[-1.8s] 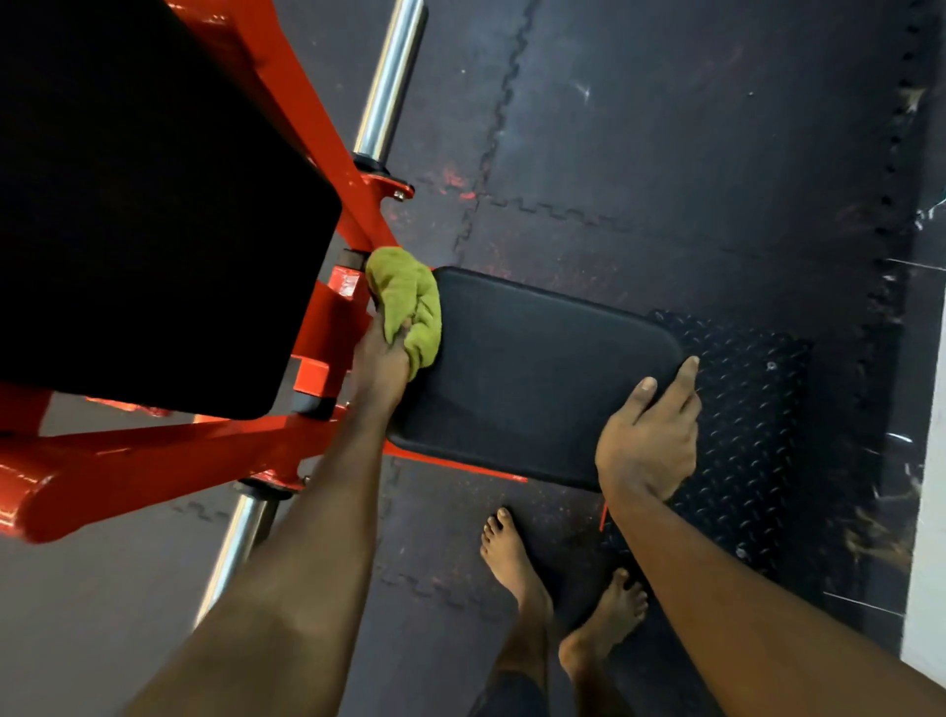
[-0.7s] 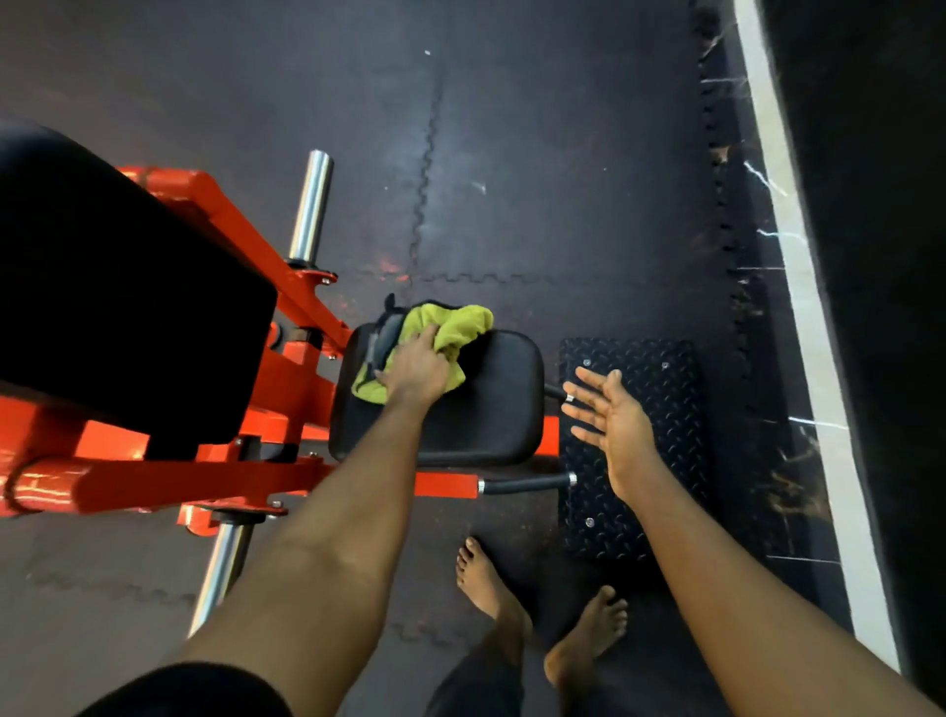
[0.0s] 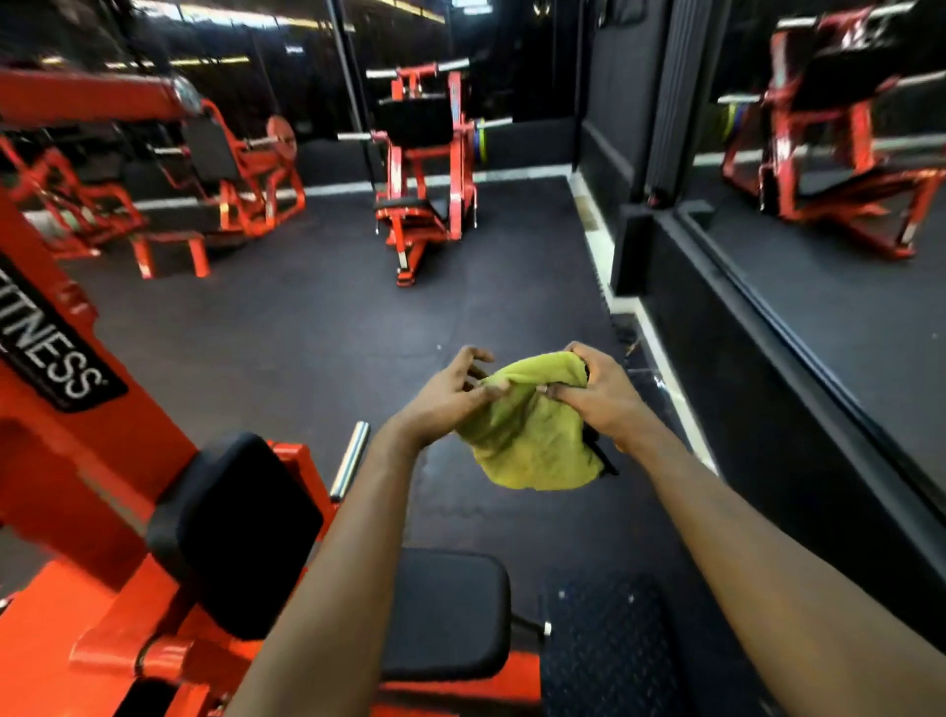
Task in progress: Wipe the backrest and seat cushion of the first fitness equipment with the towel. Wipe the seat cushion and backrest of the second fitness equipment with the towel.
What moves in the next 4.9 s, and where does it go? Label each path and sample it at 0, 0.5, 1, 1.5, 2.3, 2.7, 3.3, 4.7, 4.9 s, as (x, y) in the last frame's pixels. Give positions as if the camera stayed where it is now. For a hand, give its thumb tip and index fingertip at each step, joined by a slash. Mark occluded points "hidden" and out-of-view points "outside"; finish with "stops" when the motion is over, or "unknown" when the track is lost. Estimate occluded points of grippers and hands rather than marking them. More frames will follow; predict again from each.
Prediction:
yellow-green microfiber towel: (532, 423) (656, 338) (632, 317) (610, 225) (555, 177) (526, 179) (519, 150) (487, 130) (476, 121)
left hand: (508, 391)/(495, 368) (578, 334)/(581, 313) (589, 256)/(588, 249) (627, 158)/(600, 160) (517, 167)/(511, 171) (486, 177)/(479, 179) (477, 123)/(475, 137) (477, 124)/(477, 122) (473, 117)/(472, 115)
right hand: (540, 386)/(562, 374) (654, 285)/(677, 270) (678, 281)/(690, 284) (605, 210)/(595, 200) (588, 156)/(595, 161) (560, 145)/(569, 154) (558, 126)/(560, 138) (493, 122)/(490, 118) (485, 123)/(479, 121)

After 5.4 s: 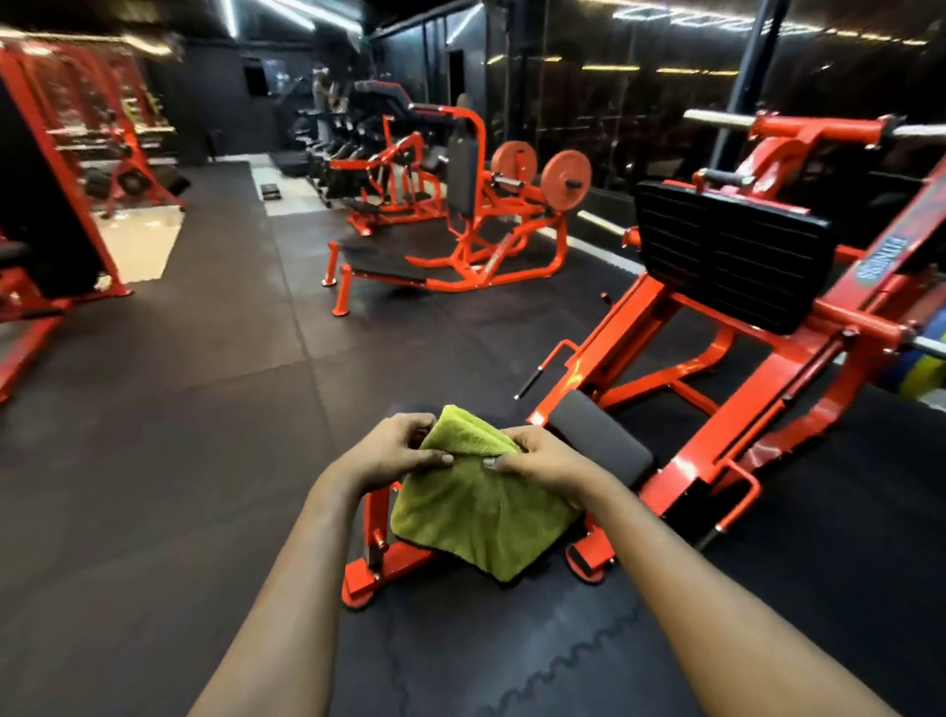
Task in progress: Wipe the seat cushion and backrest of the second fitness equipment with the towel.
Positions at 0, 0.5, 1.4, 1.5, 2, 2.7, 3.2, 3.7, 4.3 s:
yellow-green microfiber towel: (476, 495) (488, 457) (425, 455) (410, 436) (424, 450) (412, 428) (422, 409) (405, 403) (406, 408)
left hand: (460, 458)/(443, 447) (406, 421)/(414, 418) (375, 474)/(374, 464) (378, 477)/(377, 470) (378, 458)/(376, 448) (381, 443)/(378, 433) (383, 439)/(379, 428) (381, 440)/(379, 429) (378, 443)/(380, 437)
right hand: (477, 463)/(475, 452) (479, 426)/(475, 430) (404, 471)/(397, 439) (386, 447)/(382, 421) (412, 473)/(399, 449) (406, 452)/(390, 431) (407, 401)/(412, 396) (394, 416)/(383, 404) (397, 428)/(384, 415)

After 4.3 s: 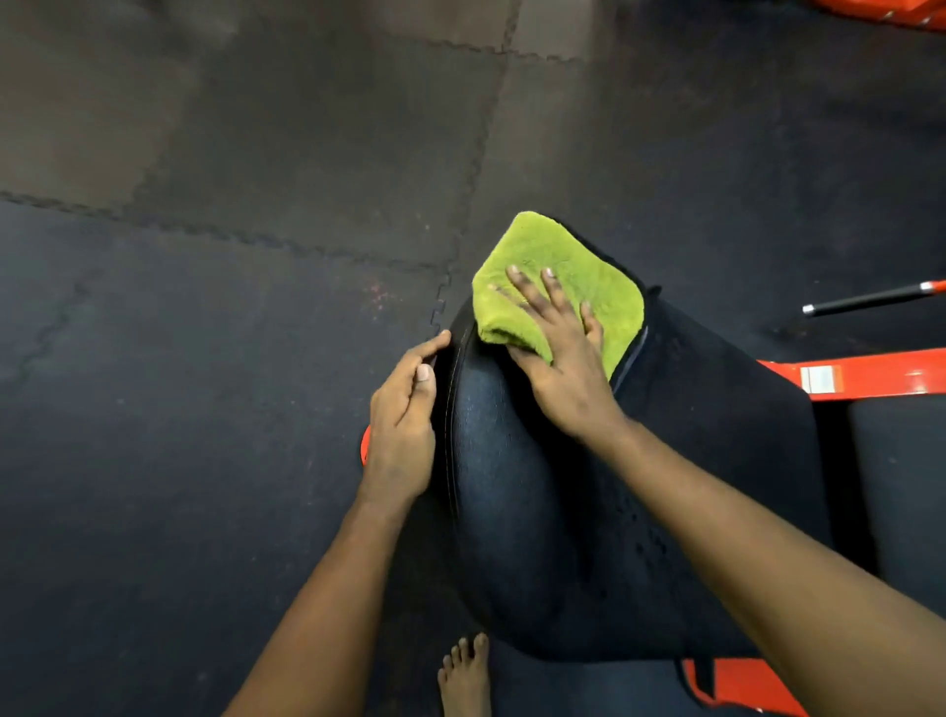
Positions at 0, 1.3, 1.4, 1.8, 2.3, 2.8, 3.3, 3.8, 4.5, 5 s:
yellow-green microfiber towel: (562, 299) (594, 390) (604, 339) (622, 287) (673, 327) (684, 351) (635, 379) (624, 433) (640, 534) (581, 566)
left hand: (429, 366)/(450, 340) (473, 328)/(477, 301) (490, 297)/(489, 274) (478, 293)/(487, 275) (484, 295)/(487, 276) (482, 296)/(485, 276) (486, 294)/(488, 275) (490, 297)/(487, 277) (506, 305)/(508, 274) (481, 362)/(489, 318)
right hand: (503, 346)/(495, 285) (533, 345)/(561, 292) (551, 295)/(575, 254) (547, 292)/(567, 223) (628, 291)/(660, 256) (637, 366)/(654, 311) (576, 397)/(601, 342) (542, 450)/(570, 388) (575, 526)/(635, 480) (471, 575)/(536, 507)

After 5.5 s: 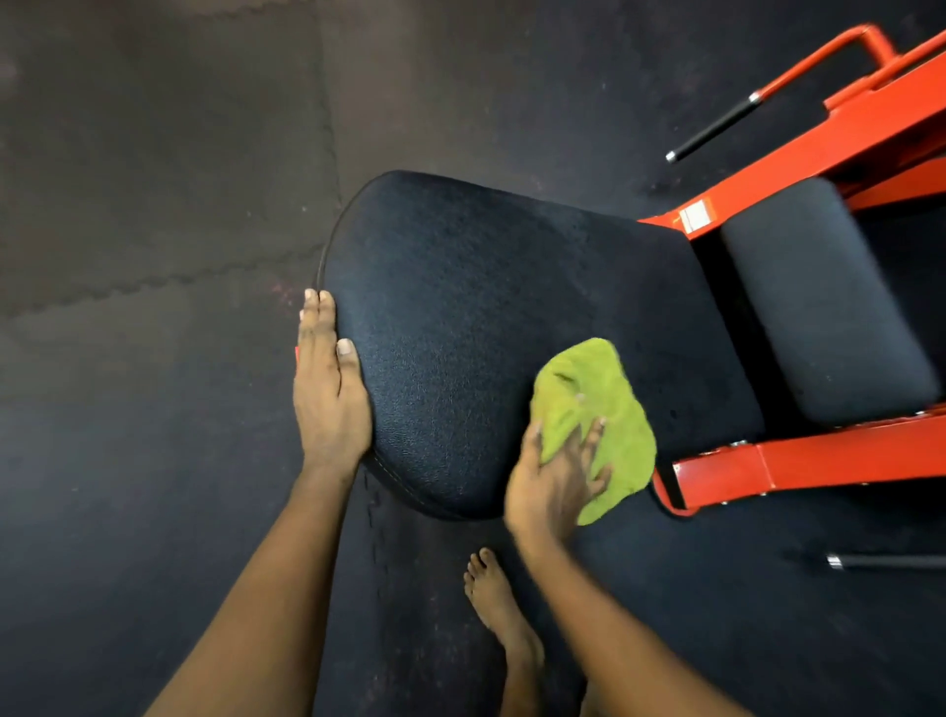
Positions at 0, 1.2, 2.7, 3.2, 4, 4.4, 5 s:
yellow-green microfiber towel: (593, 426) (478, 207) (517, 213) (546, 232) (492, 367) (617, 391) (418, 320)
left hand: (339, 340)/(322, 296) (341, 214)/(348, 196) (355, 224)/(352, 199) (359, 226)/(352, 202) (359, 226)/(357, 208) (335, 320)/(323, 282) (270, 407)/(288, 374)
right hand: (524, 428)/(570, 399) (415, 209)/(424, 172) (470, 230)/(472, 187) (500, 259)/(507, 219) (464, 421)/(458, 366) (563, 409)/(594, 374) (347, 328)/(326, 264)

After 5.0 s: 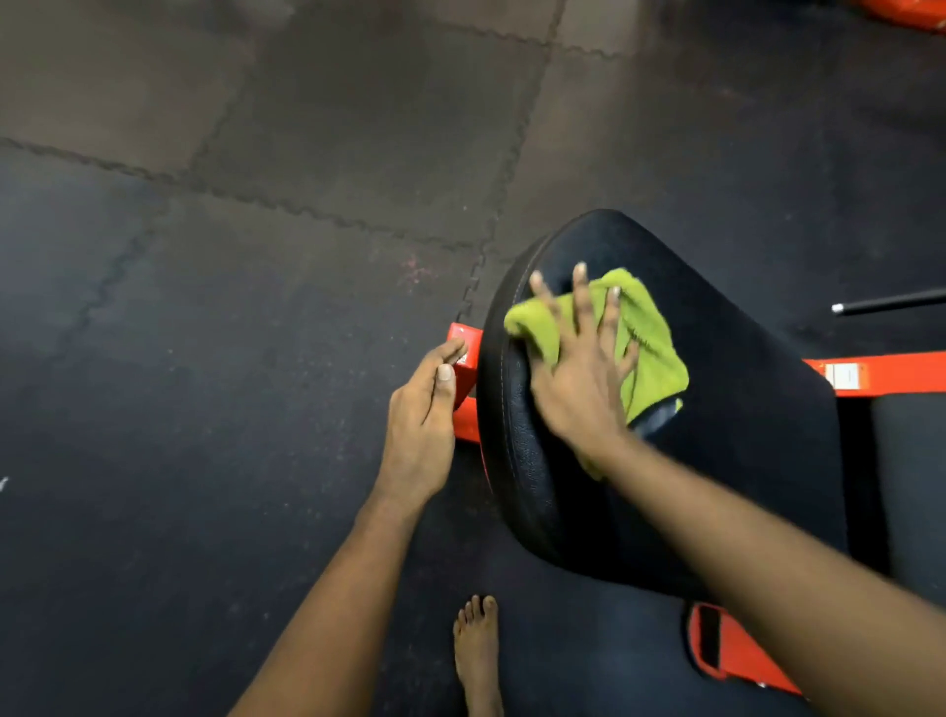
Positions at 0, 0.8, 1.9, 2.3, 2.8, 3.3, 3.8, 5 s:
yellow-green microfiber towel: (603, 352) (574, 335) (691, 525) (707, 554) (685, 566) (704, 566) (773, 598) (731, 505)
left hand: (447, 366)/(467, 345) (445, 348)/(464, 329) (538, 446)/(511, 392) (553, 459)/(525, 407) (539, 462)/(528, 411) (574, 494)/(583, 441) (660, 538)/(653, 473) (657, 510)/(629, 457)
right hand: (532, 329)/(545, 265) (512, 379)/(488, 331) (629, 564)/(628, 501) (633, 565)/(656, 499) (607, 566)/(634, 502) (668, 549)/(692, 492) (721, 555)/(742, 516) (685, 482)/(690, 441)

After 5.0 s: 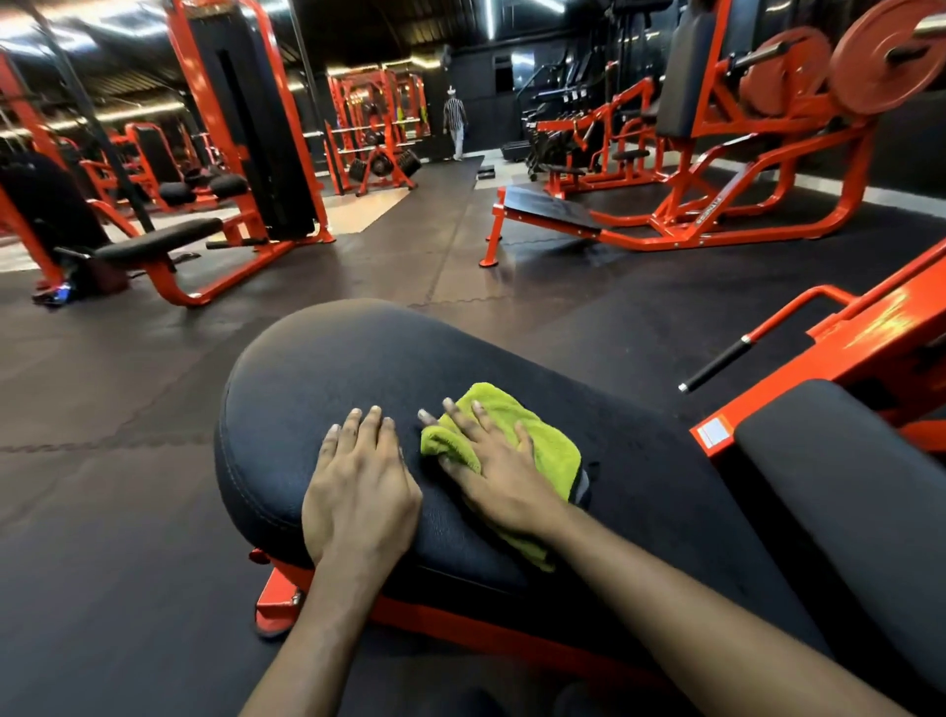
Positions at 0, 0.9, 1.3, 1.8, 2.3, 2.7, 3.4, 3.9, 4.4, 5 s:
yellow-green microfiber towel: (506, 463) (549, 384) (554, 378) (628, 409) (653, 423) (653, 429) (632, 440) (693, 501) (736, 540) (800, 592)
left hand: (391, 452)/(379, 431) (447, 326)/(448, 328) (461, 331)/(461, 335) (507, 345)/(504, 356) (513, 348)/(508, 356) (519, 358)/(516, 355) (523, 400)/(527, 383) (530, 417)/(533, 400) (564, 438)/(564, 419) (608, 448)/(607, 432)
right hand: (442, 443)/(432, 401) (511, 353)/(517, 334) (511, 359)/(514, 338) (575, 377)/(589, 370) (615, 390)/(630, 389) (624, 403)/(644, 403) (587, 435)/(598, 416) (653, 480)/(675, 477) (680, 503)/(706, 511) (759, 544)/(795, 560)

